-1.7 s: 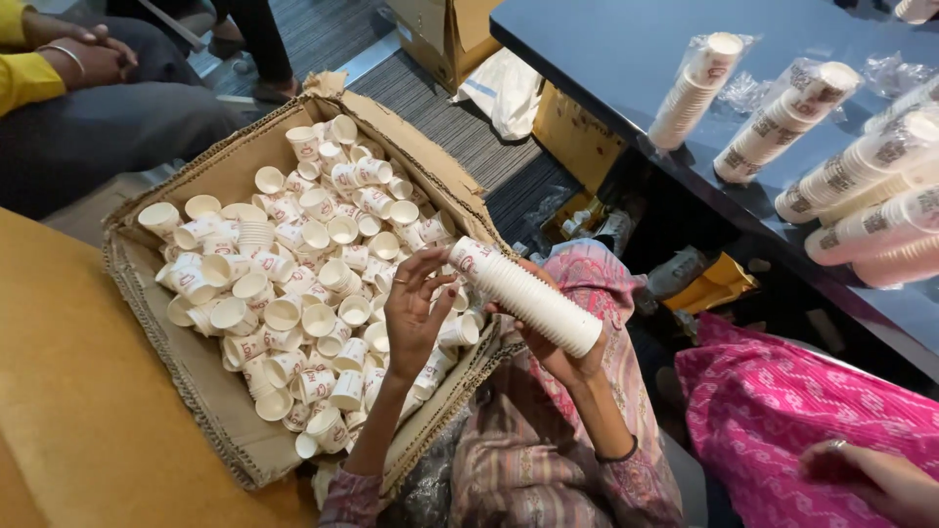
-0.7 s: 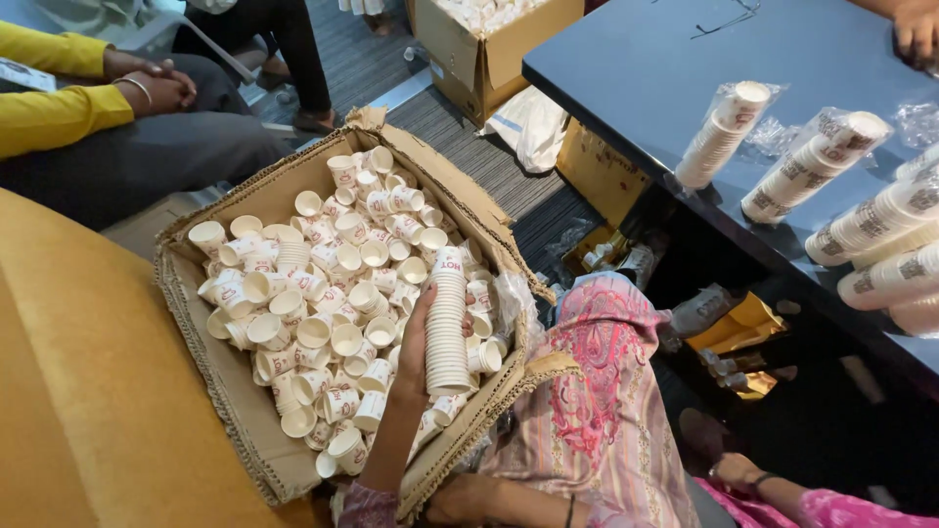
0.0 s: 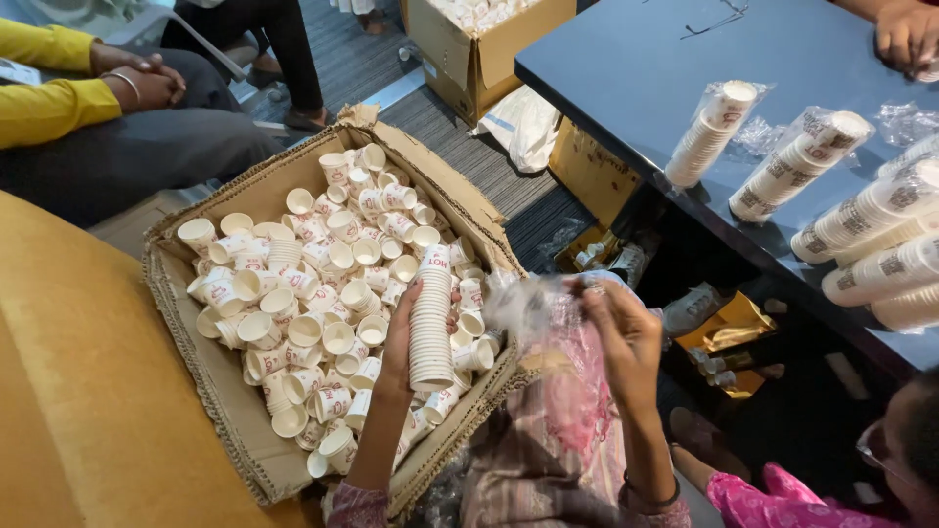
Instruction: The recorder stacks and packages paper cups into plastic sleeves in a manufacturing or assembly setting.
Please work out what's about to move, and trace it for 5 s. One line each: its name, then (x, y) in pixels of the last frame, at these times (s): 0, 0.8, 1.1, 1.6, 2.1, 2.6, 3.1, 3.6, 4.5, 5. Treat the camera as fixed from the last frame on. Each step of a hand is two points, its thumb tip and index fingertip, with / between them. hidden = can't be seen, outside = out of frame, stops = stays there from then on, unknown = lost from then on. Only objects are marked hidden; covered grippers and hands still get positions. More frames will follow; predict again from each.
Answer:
tall stack of white paper cups: (431, 320) (465, 360) (466, 375) (464, 363) (465, 370) (470, 370) (477, 371) (482, 352) (473, 333) (456, 336)
clear plastic sleeve: (531, 308) (537, 261) (575, 260) (498, 251) (493, 263) (487, 270) (498, 265) (559, 263) (494, 239) (435, 252)
left hand: (416, 282)/(446, 279) (465, 321)/(477, 287) (477, 340)/(498, 305) (477, 329)/(497, 300) (474, 337)/(498, 309) (485, 348)/(474, 307) (499, 350)/(481, 302) (497, 335)/(491, 294) (475, 303)/(470, 293) (432, 300)/(459, 304)
right hand: (578, 310)/(566, 294) (573, 311)/(553, 289) (569, 313)/(559, 290) (536, 330)/(534, 314) (548, 333)/(537, 320) (562, 321)/(566, 294) (545, 323)/(548, 309) (527, 332)/(526, 317) (471, 395)/(485, 316) (481, 386)/(476, 372)

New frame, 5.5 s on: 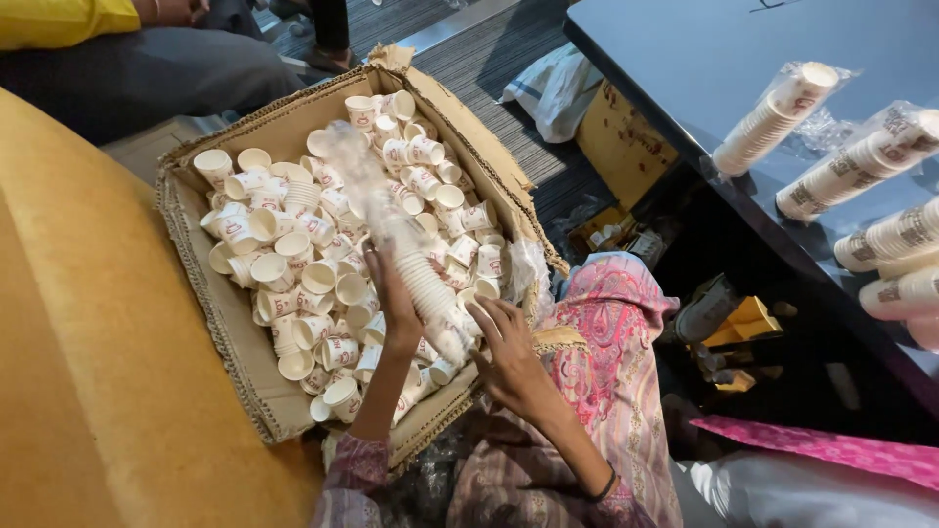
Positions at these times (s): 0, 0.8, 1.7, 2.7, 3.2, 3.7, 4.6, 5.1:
tall stack of white paper cups: (423, 286) (537, 272) (542, 278) (532, 283) (526, 270) (558, 296) (908, 257) (741, 319)
clear plastic sleeve: (367, 183) (524, 193) (554, 207) (530, 274) (525, 264) (555, 285) (908, 257) (741, 319)
left hand: (388, 250)/(392, 235) (505, 291)/(510, 263) (509, 294)/(505, 286) (534, 348)/(557, 306) (507, 305)/(524, 277) (536, 352)/(558, 311) (378, 256)/(372, 254) (358, 269)/(346, 255)
right hand: (479, 346)/(472, 313) (530, 313)/(605, 279) (551, 321)/(567, 312) (549, 327)/(560, 324) (516, 340)/(530, 311) (579, 300)/(563, 275) (830, 258)/(933, 282) (568, 269)/(567, 254)

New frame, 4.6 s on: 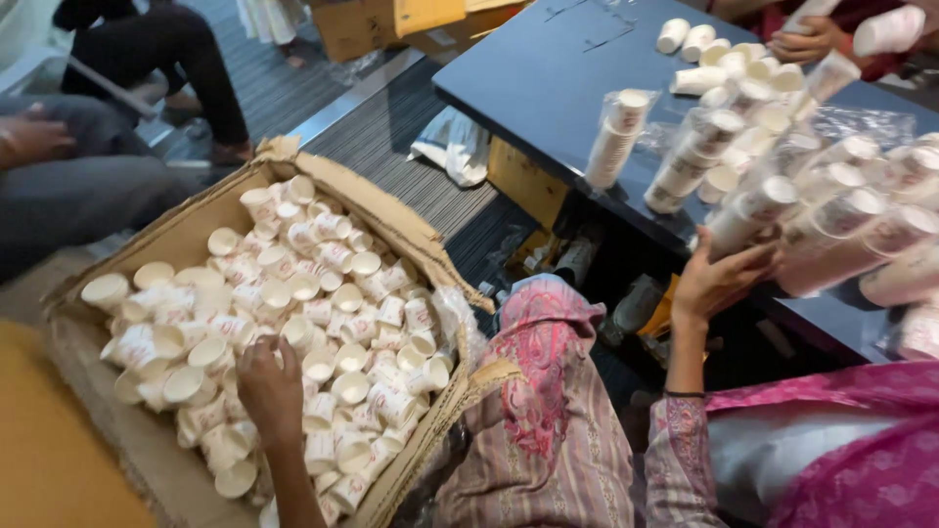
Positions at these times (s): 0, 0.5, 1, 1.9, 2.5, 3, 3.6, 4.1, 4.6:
tall stack of white paper cups: (750, 217) (623, 312) hidden hidden hidden hidden hidden hidden hidden
clear plastic sleeve: (750, 217) (623, 312) hidden hidden hidden hidden hidden hidden hidden
short stack of white paper cups: hidden hidden (331, 365) (336, 350) (322, 356) (334, 357) (352, 357) stops
left hand: (288, 339)/(282, 338) (273, 356)/(256, 346) (337, 354)/(334, 339) (348, 357)/(335, 327) (341, 354)/(339, 332) (353, 352)/(334, 328) (363, 361)/(361, 325) (361, 355)/(360, 342) (367, 356)/(370, 349)
right hand: (699, 230)/(778, 232) (469, 304)/(464, 291) (333, 412)/(338, 352) (379, 346)/(385, 319) (398, 339)/(385, 308) (377, 345)/(384, 318) (376, 349)/(379, 319) (422, 393)/(404, 371) (421, 394)/(389, 360)

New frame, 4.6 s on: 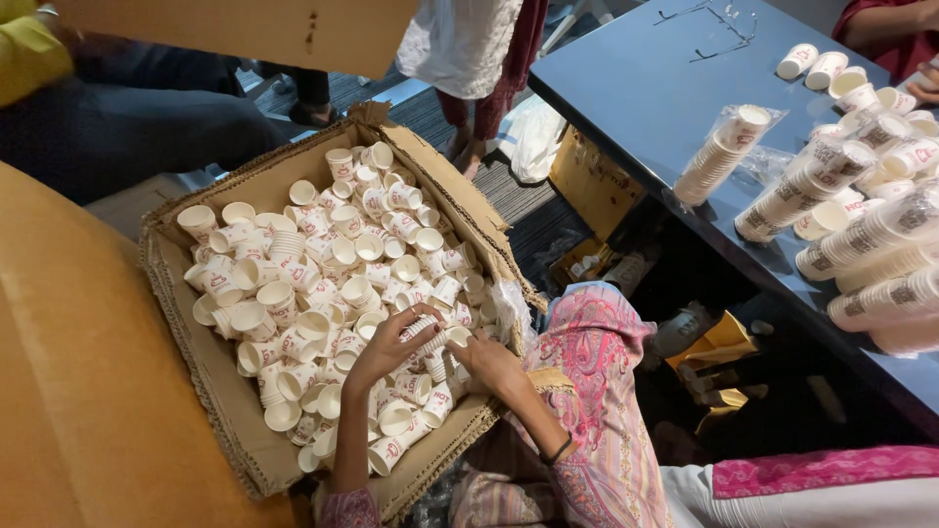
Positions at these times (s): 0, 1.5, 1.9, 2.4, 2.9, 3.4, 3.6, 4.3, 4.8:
short stack of white paper cups: (420, 331) (422, 361) (429, 374) (435, 400) (437, 409) (451, 402) (450, 397) (372, 318) (433, 334)
left hand: (438, 329)/(440, 324) (437, 367)/(434, 355) (443, 383)/(444, 375) (447, 407)/(458, 403) (442, 418)/(457, 415) (459, 414)/(479, 403) (458, 409)/(486, 389) (332, 303)/(379, 287) (446, 343)/(453, 312)
right hand: (472, 380)/(448, 340) (473, 306)/(480, 281) (501, 290)/(518, 250) (515, 247)/(517, 215) (467, 189)/(462, 171) (393, 275)/(389, 217) (389, 322)/(358, 267) (439, 325)/(435, 296) (478, 308)/(474, 286)

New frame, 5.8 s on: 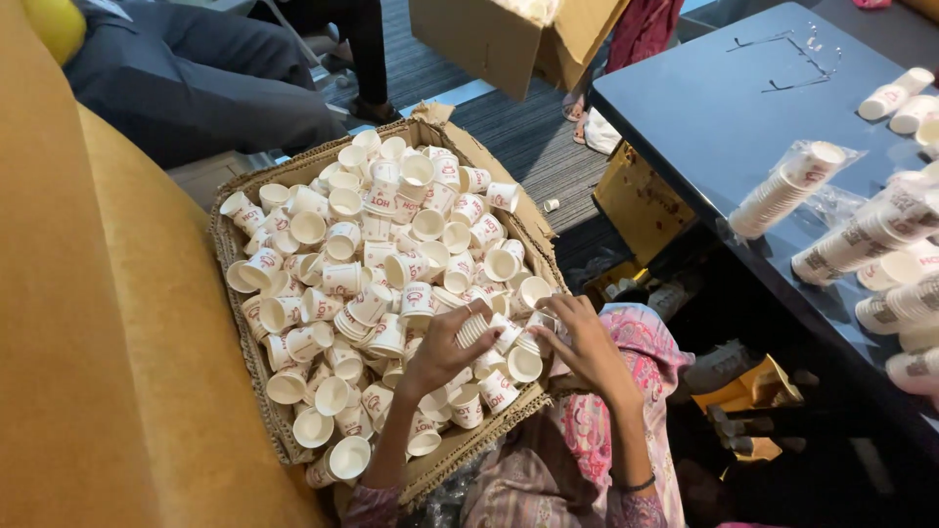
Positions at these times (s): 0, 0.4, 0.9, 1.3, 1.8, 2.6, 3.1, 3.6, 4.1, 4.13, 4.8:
short stack of white paper cups: (472, 330) (467, 316) (483, 324) (459, 311) (502, 344) (495, 353) (471, 332) (488, 336) (472, 335) (473, 335) (469, 345)
left hand: (494, 334)/(490, 318) (487, 322)/(482, 294) (493, 341)/(495, 282) (472, 307)/(473, 287) (504, 360)/(500, 293) (501, 370)/(499, 293) (479, 319)/(489, 305) (502, 359)/(508, 301) (486, 340)/(483, 287) (487, 342)/(485, 286) (482, 341)/(490, 304)
right hand: (535, 329)/(544, 302) (533, 315)/(542, 306) (522, 328)/(520, 319) (537, 325)/(537, 296) (561, 325)/(542, 297) (522, 349)/(498, 312) (531, 356)/(533, 338) (520, 333)/(517, 314) (532, 333)/(525, 318) (529, 336)/(523, 321) (522, 290)/(522, 268)

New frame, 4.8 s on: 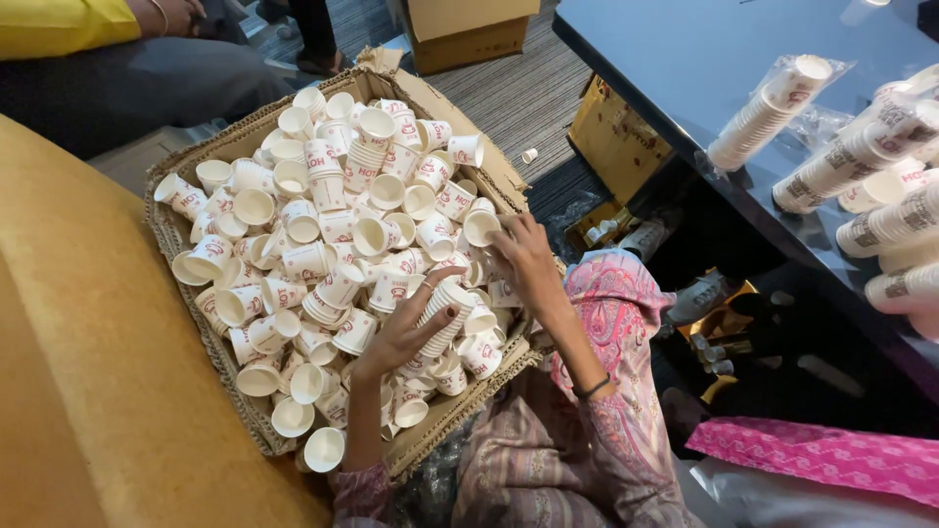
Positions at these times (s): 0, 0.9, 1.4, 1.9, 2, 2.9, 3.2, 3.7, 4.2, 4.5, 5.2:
short stack of white paper cups: (442, 318) (436, 315) (462, 333) (457, 332) (465, 334) (446, 324) (442, 322) (450, 346) (598, 388) (574, 384) (610, 442)
clear plastic sleeve: hidden hidden hidden hidden hidden hidden (484, 443) (568, 292) (614, 304) stops
left hand: (455, 313)/(461, 272) (432, 295)/(448, 265) (471, 338)/(487, 291) (462, 316)/(465, 270) (466, 322)/(468, 271) (453, 316)/(472, 278) (445, 314)/(464, 277) (441, 354)/(442, 289) (605, 373)/(603, 328) (584, 353)/(574, 326) (641, 475)/(668, 403)
right hand: (493, 254)/(490, 231) (498, 304)/(492, 287) (501, 308)/(495, 286) (517, 292)/(515, 263) (507, 302)/(498, 264) (474, 441)/(473, 438) (506, 428)/(495, 417) (633, 298)/(635, 295) (644, 348)/(645, 343) (662, 362)/(677, 347) (669, 439)/(625, 430)

